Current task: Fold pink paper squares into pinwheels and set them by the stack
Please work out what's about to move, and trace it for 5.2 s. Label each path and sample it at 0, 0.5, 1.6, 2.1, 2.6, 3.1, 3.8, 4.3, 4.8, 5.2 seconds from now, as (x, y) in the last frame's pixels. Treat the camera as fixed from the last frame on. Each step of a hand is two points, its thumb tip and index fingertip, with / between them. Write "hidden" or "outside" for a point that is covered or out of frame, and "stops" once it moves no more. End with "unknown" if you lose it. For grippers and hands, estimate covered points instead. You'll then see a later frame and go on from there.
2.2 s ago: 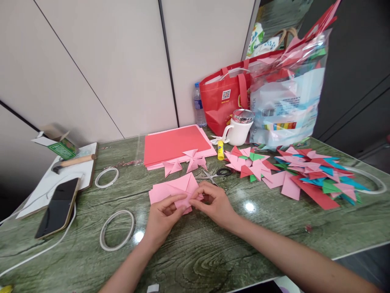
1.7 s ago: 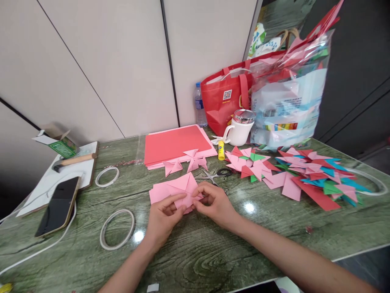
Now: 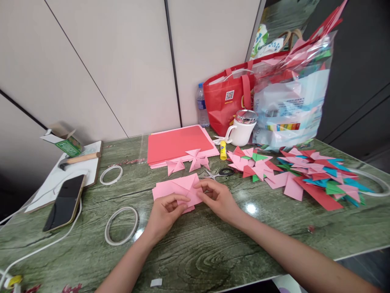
pink folded paper piece: (189, 193) (190, 198) (193, 199) (193, 200) (193, 200) (192, 200) (192, 198) (196, 191) (191, 185) (191, 184)
left hand: (191, 206)/(190, 202) (184, 198)/(185, 193) (111, 175)/(100, 167) (85, 183)/(56, 194) (83, 184)/(39, 195) (87, 188)/(36, 199) (98, 177)/(76, 176) (192, 191)/(193, 187) (193, 200)/(191, 191) (192, 200)/(192, 191)
right hand: (198, 194)/(194, 190) (201, 198)/(190, 186) (202, 195)/(194, 189) (200, 195)/(193, 190) (200, 195)/(193, 190) (199, 195)/(193, 190) (200, 192)/(197, 182) (201, 188)/(197, 184) (202, 193)/(195, 188) (199, 199)/(193, 193)

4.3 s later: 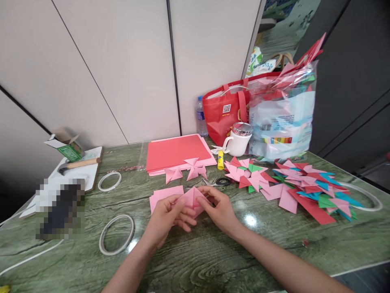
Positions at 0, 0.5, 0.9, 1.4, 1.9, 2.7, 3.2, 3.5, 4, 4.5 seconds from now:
pink folded paper piece: (193, 201) (188, 195) (188, 194) (189, 191) (189, 194) stops
left hand: (189, 200)/(190, 197) (189, 209)/(188, 201) (189, 210)/(189, 201) (188, 207)/(182, 189) (189, 205)/(186, 195) (189, 205)/(185, 196) (190, 206)/(185, 199) (190, 207)/(185, 199) (192, 207)/(186, 197) (192, 206)/(187, 195)
right hand: (198, 198)/(195, 194) (199, 203)/(192, 198) (196, 209)/(190, 202) (193, 206)/(198, 207) (192, 206)/(194, 192) (191, 206)/(193, 193) (190, 208)/(192, 196) (190, 209)/(193, 194) (191, 212)/(189, 193) (191, 210)/(190, 195)

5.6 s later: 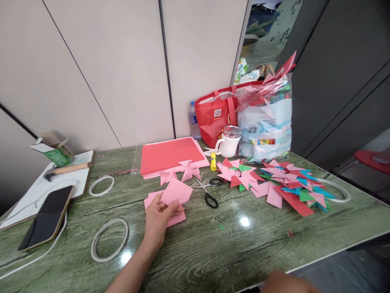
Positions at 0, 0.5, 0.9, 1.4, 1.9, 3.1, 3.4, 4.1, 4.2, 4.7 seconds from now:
pink folded paper piece: (177, 193) (179, 193) (179, 194) (181, 193) (183, 195) (185, 201) (186, 201) (180, 196) (183, 194) (185, 199)
left hand: (180, 200)/(173, 193) (182, 201)/(175, 193) (181, 201)/(174, 193) (183, 202)/(180, 200) (184, 204)/(181, 202) (180, 199)/(179, 193) (182, 201)/(181, 202) (178, 202)/(181, 200) (180, 205)/(184, 203) (182, 209)/(189, 204)

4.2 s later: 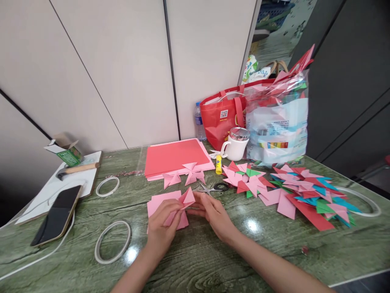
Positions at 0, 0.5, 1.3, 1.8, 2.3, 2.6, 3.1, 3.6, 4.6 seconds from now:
pink folded paper piece: (185, 200) (187, 205) (186, 208) (191, 209) (188, 211) (188, 211) (187, 213) (186, 209) (191, 205)
left hand: (182, 212)/(186, 209) (184, 216)/(191, 211) (185, 214)/(184, 203) (190, 213)/(190, 217) (189, 211)/(188, 220) (191, 213)/(192, 220) (191, 215)/(190, 213) (188, 212)/(189, 210) (196, 220)/(192, 216)
right hand: (201, 194)/(188, 195) (195, 204)/(190, 196) (188, 215)/(188, 210) (189, 213)/(190, 207) (191, 208)/(192, 208) (193, 203)/(194, 203) (193, 206)/(190, 205) (190, 213)/(184, 205) (194, 203)/(194, 203)

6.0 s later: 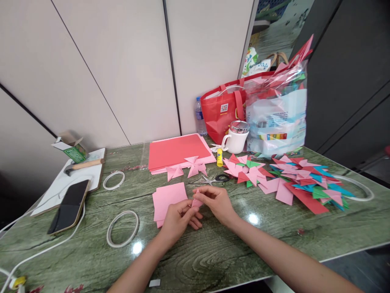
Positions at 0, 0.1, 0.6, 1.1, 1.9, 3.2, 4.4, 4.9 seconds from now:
pink folded paper piece: (197, 201) (197, 201) (195, 200) (197, 202) (198, 204) (210, 168) stops
pink paper square: (170, 199) (170, 199) (170, 199) (170, 199) (170, 199) (172, 200) (183, 183) (182, 193)
left hand: (201, 207)/(200, 212) (201, 207)/(200, 214) (200, 205)/(200, 206) (201, 206)/(202, 203) (203, 208)/(205, 211) (188, 223)/(183, 198) (167, 189)/(161, 178) (187, 199)/(169, 176)
right hand: (195, 195)/(194, 195) (195, 194)/(194, 194) (196, 193)/(194, 194) (197, 191)/(195, 196) (197, 192)/(195, 197) (211, 175)/(210, 172) (199, 187)/(200, 193) (197, 191)/(197, 193)

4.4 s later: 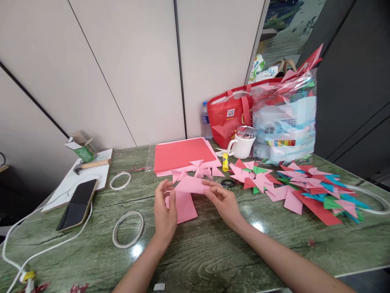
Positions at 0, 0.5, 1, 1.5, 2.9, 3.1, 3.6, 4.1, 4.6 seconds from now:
pink paper square: (191, 186) (190, 195) (192, 200) stops
left hand: (173, 191)/(168, 180) (194, 202)/(176, 178) (197, 207)/(185, 180) (190, 197)/(187, 187) (188, 197)/(187, 186) (188, 197)/(186, 184) (189, 197)/(192, 189) stops
right hand: (206, 191)/(206, 197) (204, 194)/(203, 197) (200, 199)/(199, 190) (201, 200)/(197, 192) (200, 201)/(196, 193) stops

